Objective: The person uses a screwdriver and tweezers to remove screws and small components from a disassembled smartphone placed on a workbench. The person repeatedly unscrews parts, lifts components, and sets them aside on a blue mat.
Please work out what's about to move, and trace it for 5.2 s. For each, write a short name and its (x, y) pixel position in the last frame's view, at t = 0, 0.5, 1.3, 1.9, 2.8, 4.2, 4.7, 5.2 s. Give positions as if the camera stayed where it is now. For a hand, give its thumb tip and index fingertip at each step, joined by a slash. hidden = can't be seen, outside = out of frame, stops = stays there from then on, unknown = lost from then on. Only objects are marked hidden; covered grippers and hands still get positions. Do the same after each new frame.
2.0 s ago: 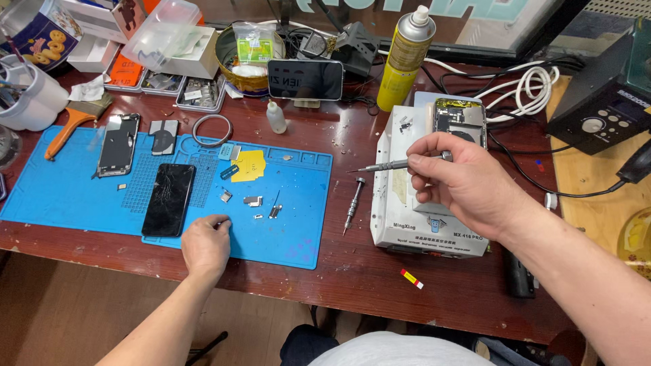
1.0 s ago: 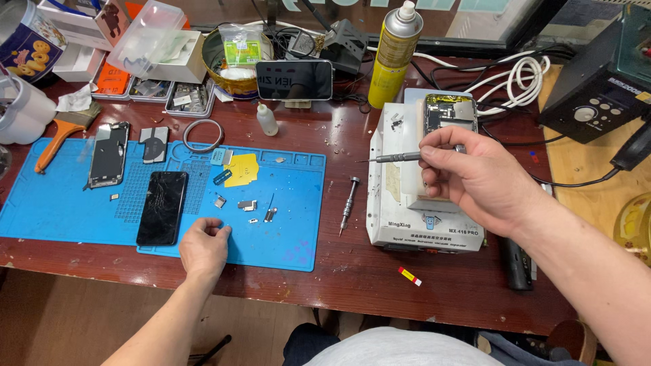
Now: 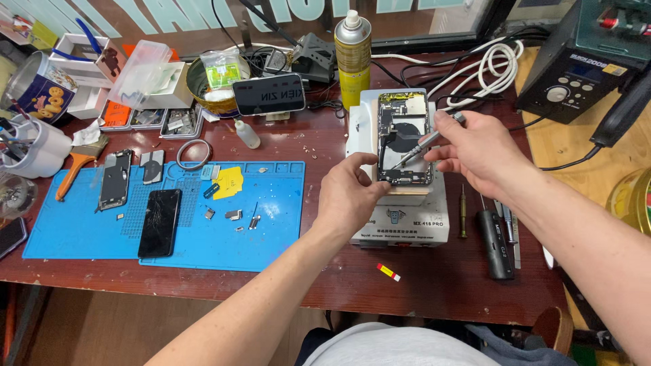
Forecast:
silver screwdriver with green cap: (425, 143) (426, 141) (443, 141) (424, 146) (435, 141) (495, 203) (499, 196) (500, 198)
left hand: (389, 188)/(377, 160) (389, 189)/(380, 161) (381, 184)/(373, 153) (378, 182)/(372, 160) (377, 183)/(370, 170) (381, 188)/(376, 173) stops
right hand: (440, 115)/(433, 129) (433, 111)/(426, 125) (446, 115)/(443, 116) (430, 123)/(429, 121) (449, 108)/(454, 106) (488, 195)/(499, 174) (500, 196)/(504, 187) (513, 184)/(517, 181)

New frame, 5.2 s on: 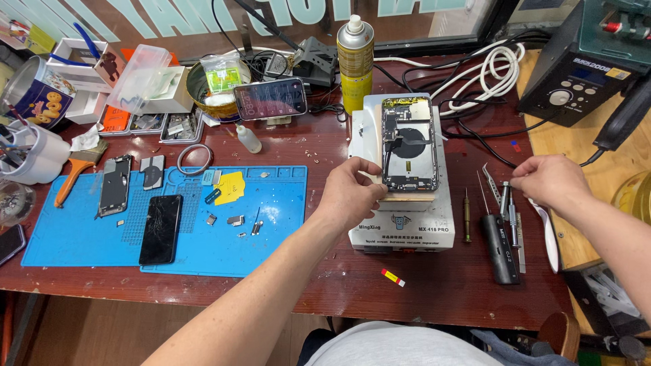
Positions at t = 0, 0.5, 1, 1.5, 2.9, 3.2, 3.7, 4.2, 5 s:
blue-grey precision screwdriver: (513, 220) (513, 212) (479, 129) (423, 143) (420, 162) (424, 165) (424, 165) (415, 172) hidden
left hand: (384, 192)/(379, 177) (383, 191)/(379, 177) (399, 146)/(400, 142) (385, 172)/(391, 167) (395, 197)/(397, 175) (396, 196)/(397, 179) (396, 193)/(396, 183) stops
right hand: (513, 187)/(518, 184) (511, 214)/(521, 209) (515, 134)/(511, 127) (443, 129)/(443, 112) (430, 158)/(431, 131) (434, 158)/(436, 133) (432, 166)/(431, 139) (421, 172)/(419, 151) (405, 160)/(410, 153)

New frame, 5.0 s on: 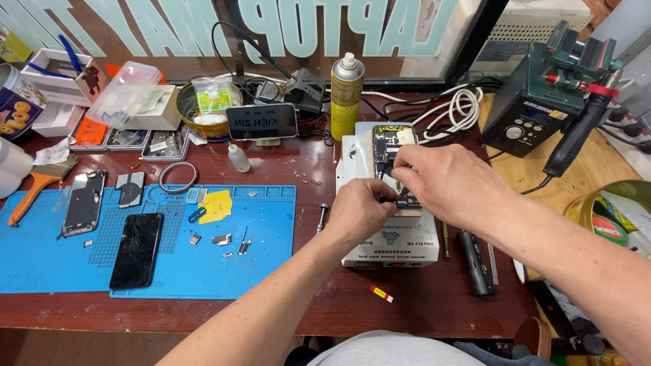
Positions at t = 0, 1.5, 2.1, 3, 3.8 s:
blue-grey precision screwdriver: hidden (423, 172) (427, 158) (387, 174) (414, 160)
left hand: (393, 207)/(392, 198) (393, 209)/(393, 201) (391, 193)/(385, 198) (274, 273)/(269, 276) (277, 277)/(274, 279)
right hand: (404, 174)/(406, 169) (421, 174)/(407, 158) (430, 149)/(425, 130) (391, 153)/(392, 134) (423, 138)/(427, 115)

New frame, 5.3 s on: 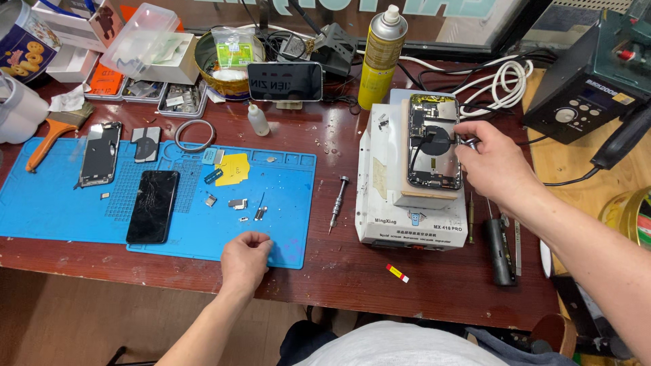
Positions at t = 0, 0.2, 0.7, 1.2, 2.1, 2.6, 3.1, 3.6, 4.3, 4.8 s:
blue-grey precision screwdriver: (464, 142) (465, 145) (466, 144) (467, 143) (467, 145) (466, 145) (483, 141) (458, 179) (455, 172) (456, 171)
left hand: (271, 242)/(269, 243) (269, 247)/(268, 248) (268, 239)/(266, 238) (271, 211)/(272, 206) (271, 212)/(274, 204) (268, 209)/(271, 199) (372, 188)/(369, 178) (431, 188)/(420, 177) (427, 187)/(423, 172) (428, 192)/(423, 172)
right hand: (456, 151)/(454, 134) (460, 150)/(473, 122) (459, 152)/(457, 138) (458, 150)/(456, 137) (457, 151)/(454, 139) (456, 151)/(453, 139) (465, 145)/(472, 132) (445, 191)/(443, 171) (439, 193)/(444, 173) (438, 193)/(444, 172)

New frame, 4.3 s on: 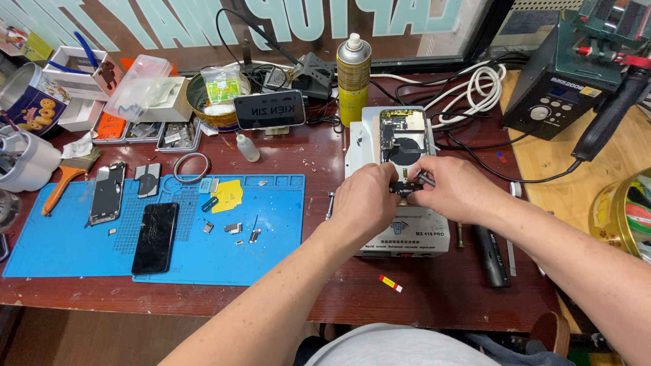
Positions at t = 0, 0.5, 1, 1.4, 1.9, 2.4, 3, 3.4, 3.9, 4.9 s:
blue-grey precision screwdriver: (425, 179) (426, 178) (424, 180) (425, 177) (409, 177) (408, 172) (411, 165) (463, 138) (464, 149) (425, 156)
left hand: (395, 197)/(391, 182) (397, 201)/(392, 183) (392, 200)/(384, 175) (380, 193)/(374, 176) (382, 192)/(375, 176) (382, 194)/(376, 177) stops
right hand: (411, 201)/(416, 181) (410, 201)/(416, 180) (411, 201)/(413, 182) (410, 201)/(416, 180) (397, 199)/(395, 180) (398, 202)/(395, 185) (393, 186)/(392, 175) (490, 95)/(463, 119) (466, 147)/(469, 141) (416, 159)/(428, 125)

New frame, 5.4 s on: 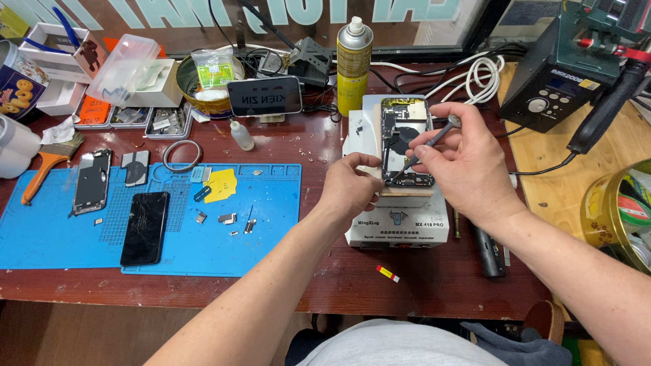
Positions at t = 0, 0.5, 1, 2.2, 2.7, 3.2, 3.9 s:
blue-grey precision screwdriver: (427, 146) (417, 151) (406, 155) (402, 159) (409, 152) (422, 140) (422, 131)
left hand: (382, 186)/(380, 167) (390, 182)/(387, 170) (388, 186)/(386, 175) (380, 183)/(385, 178) (380, 182)/(385, 173) (382, 181)/(383, 174) (369, 172)/(367, 175)
right hand: (420, 149)/(431, 113) (393, 148)/(417, 152) (398, 168)/(397, 143) (399, 152)/(391, 137) (411, 156)/(390, 141) (423, 146)/(407, 124) (422, 127)/(417, 108)

